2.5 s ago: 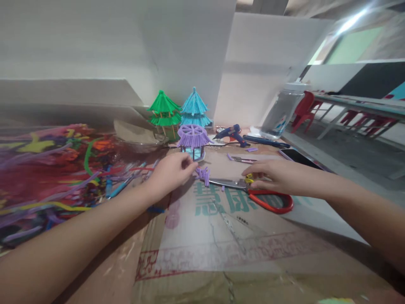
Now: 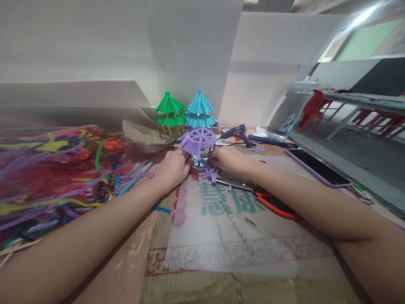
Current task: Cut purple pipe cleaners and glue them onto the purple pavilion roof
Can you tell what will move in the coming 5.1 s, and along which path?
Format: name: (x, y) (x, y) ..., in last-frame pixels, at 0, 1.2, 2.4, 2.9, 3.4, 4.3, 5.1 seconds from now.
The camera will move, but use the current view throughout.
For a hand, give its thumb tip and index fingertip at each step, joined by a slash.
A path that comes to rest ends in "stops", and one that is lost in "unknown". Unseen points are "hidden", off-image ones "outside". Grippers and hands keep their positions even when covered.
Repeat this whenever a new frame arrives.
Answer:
short purple pipe cleaner piece: hidden hidden (235, 158) (231, 156) (214, 170) (210, 173) (214, 174)
left hand: (192, 159)/(190, 161) (192, 162)/(189, 163) (192, 162)/(190, 162) (187, 165)/(187, 166) (218, 174)/(219, 177) (219, 177)/(219, 178) (218, 174)/(214, 180)
right hand: (211, 160)/(204, 159) (268, 154)/(270, 158) (236, 158)/(243, 161) (235, 158)/(237, 159) (216, 177)/(220, 178) (215, 185)/(208, 172) (225, 165)/(220, 158)

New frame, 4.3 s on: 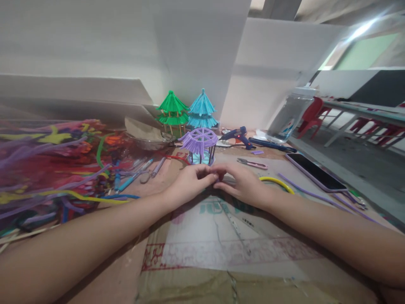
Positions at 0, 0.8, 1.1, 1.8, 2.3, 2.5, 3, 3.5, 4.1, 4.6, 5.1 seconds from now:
purple pipe cleaner pavilion: (200, 145) (200, 145) (200, 145) (200, 145) (200, 145) (200, 145) (210, 144) stops
short purple pipe cleaner piece: (211, 172) (215, 174) (216, 172) (216, 171) (224, 192) (225, 191) (224, 189) (228, 188) (223, 183) (225, 184) (222, 181)
left hand: (219, 176)/(219, 178) (218, 173)/(214, 179) (219, 177)/(216, 179) (218, 180)/(216, 184) (223, 195)/(221, 196) (222, 195)/(221, 196) (221, 194)/(221, 194) (231, 191)/(225, 195) (226, 186)/(219, 191) (227, 187)/(222, 192) (227, 186)/(219, 192)
right hand: (215, 185)/(209, 171) (226, 165)/(221, 158) (230, 158)/(229, 161) (219, 172)/(216, 162) (221, 158)/(223, 158) (211, 157)/(211, 156) (221, 149)/(220, 152) (235, 159)/(238, 165) (224, 191)/(218, 178) stops

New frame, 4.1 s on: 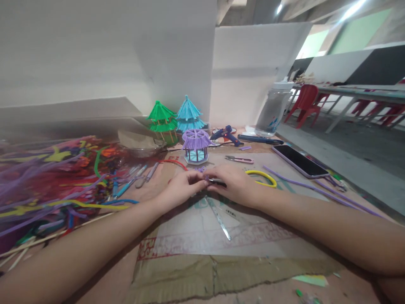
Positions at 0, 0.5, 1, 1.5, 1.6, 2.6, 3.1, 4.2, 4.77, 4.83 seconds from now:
right hand: (207, 187)/(202, 176) (206, 188)/(200, 179) (206, 189)/(202, 177) (208, 188)/(203, 177) (207, 188)/(203, 178) (209, 184)/(203, 173) (210, 182)/(202, 169) (210, 179)/(205, 177) (252, 154)/(253, 159) (262, 155)/(266, 159)

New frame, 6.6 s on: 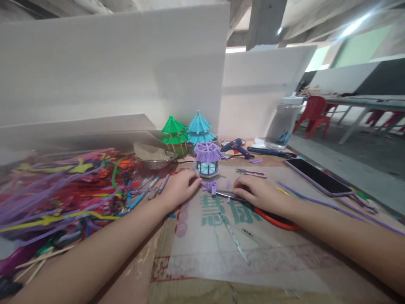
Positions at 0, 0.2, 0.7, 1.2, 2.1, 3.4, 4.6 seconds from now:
purple pipe cleaner pavilion: (207, 159) (207, 159) (207, 159) (207, 159) (204, 159) (198, 162) (201, 161)
red and yellow handled scissors: (258, 209) (253, 207) (248, 200) (265, 191) (272, 197) (275, 185) (275, 185)
red pipe cleaner: (191, 179) (193, 180) (197, 183) (182, 161) hidden hidden hidden
left hand: (199, 179)/(197, 183) (202, 183)/(201, 185) (196, 181)/(195, 183) (175, 170)/(174, 173) (199, 168)/(198, 171) (189, 170)/(192, 166) (208, 176)/(203, 160)
right hand: (232, 189)/(234, 191) (229, 202)/(230, 194) (238, 202)/(234, 197) (245, 186)/(242, 181) (246, 179)/(249, 179) (244, 179)/(248, 178) unknown

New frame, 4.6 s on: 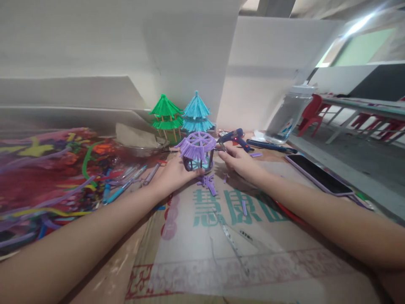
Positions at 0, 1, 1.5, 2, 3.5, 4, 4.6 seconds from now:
red and yellow handled scissors: (278, 206) (278, 206) (278, 206) (278, 206) (273, 187) (257, 176) (240, 163)
left hand: (204, 169)/(199, 150) (198, 172)/(201, 155) (199, 173)/(198, 161) (200, 172)/(202, 156) (195, 164)/(191, 153) (200, 170)/(198, 150) (202, 171)/(201, 152)

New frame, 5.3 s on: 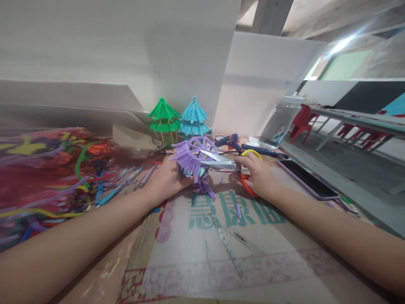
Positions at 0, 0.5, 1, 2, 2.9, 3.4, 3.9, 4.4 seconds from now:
left hand: (196, 176)/(196, 160) (199, 177)/(197, 161) (197, 174)/(192, 158) (194, 170)/(194, 153) (195, 172)/(193, 154) (196, 174)/(190, 162) (197, 176)/(189, 166) (198, 178)/(189, 168)
right hand: (231, 174)/(231, 164) (231, 174)/(231, 164) (232, 175)/(230, 165) (232, 169)/(235, 157) (230, 171)/(232, 158) (231, 173)/(231, 159) (232, 172)/(230, 159) (234, 173)/(233, 161)

